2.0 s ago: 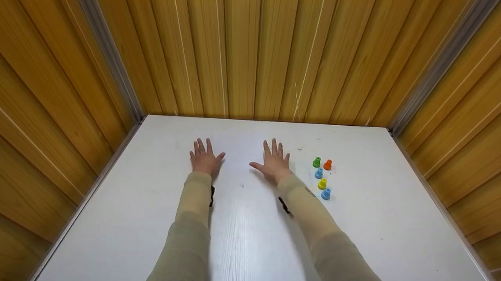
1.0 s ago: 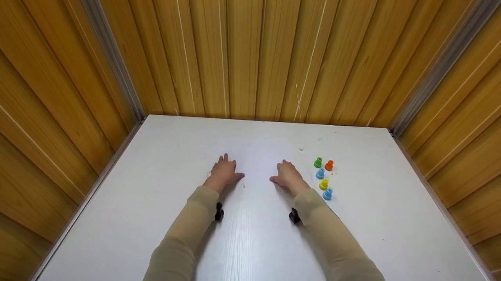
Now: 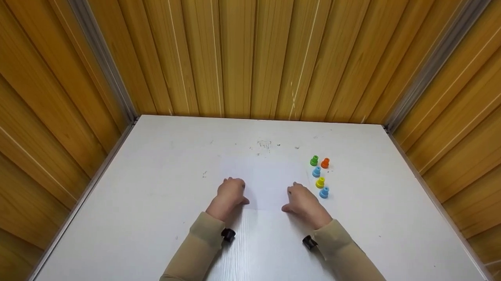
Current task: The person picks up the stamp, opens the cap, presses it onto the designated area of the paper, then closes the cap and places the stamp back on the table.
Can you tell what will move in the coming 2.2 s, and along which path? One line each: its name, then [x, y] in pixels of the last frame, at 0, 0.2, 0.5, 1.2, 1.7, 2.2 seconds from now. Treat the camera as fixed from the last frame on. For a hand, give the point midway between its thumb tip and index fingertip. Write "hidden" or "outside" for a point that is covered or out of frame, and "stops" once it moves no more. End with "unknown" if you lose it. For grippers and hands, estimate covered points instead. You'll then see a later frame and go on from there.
right hand: [290, 202] [290, 202] [291, 193] [332, 184] [328, 191] [328, 192]

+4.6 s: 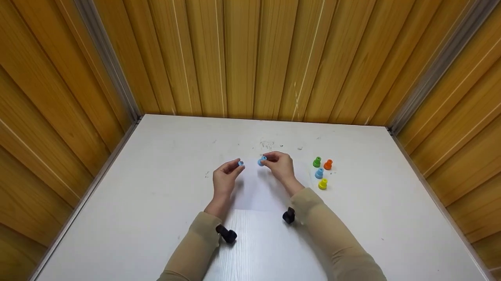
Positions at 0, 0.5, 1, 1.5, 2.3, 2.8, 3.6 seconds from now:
light blue stamp: [262, 161] [256, 166] [256, 167] [256, 166] [268, 162] [265, 171] [264, 173]
light blue stamp cap: [240, 163] [240, 164] [241, 165] [241, 165] [250, 167] [259, 173] [258, 174]
left hand: [246, 166] [245, 166] [246, 167] [247, 167] [256, 170] [264, 175] [264, 175]
right hand: [266, 161] [259, 169] [259, 170] [258, 170] [273, 163] [270, 173] [267, 175]

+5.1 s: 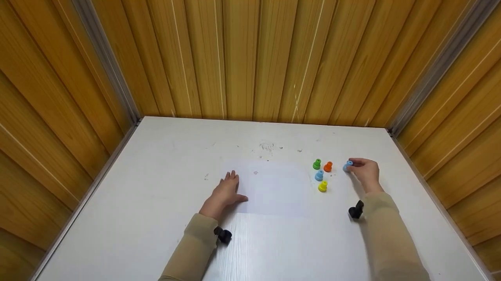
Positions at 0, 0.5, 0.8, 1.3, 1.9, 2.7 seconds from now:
orange stamp: [328, 167] [328, 167] [328, 167] [328, 167] [329, 166] [319, 158]
right hand: [353, 166] [354, 163] [343, 158] [332, 165] [333, 165] [323, 157]

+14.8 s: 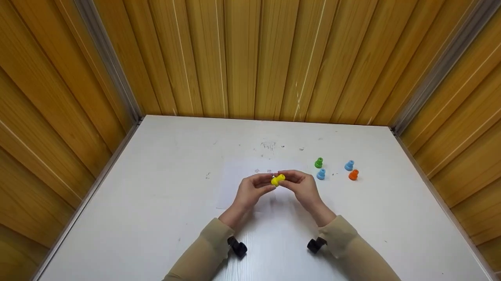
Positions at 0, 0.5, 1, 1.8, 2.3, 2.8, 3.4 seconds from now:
yellow stamp: [278, 180] [276, 177] [285, 163] [281, 167] stops
yellow stamp cap: [275, 182] [271, 180] [261, 174] [255, 173] stops
left hand: [279, 183] [276, 183] [265, 177] [262, 175] stops
right hand: [283, 179] [280, 177] [289, 164] [284, 171] [284, 171] [284, 171] [285, 167]

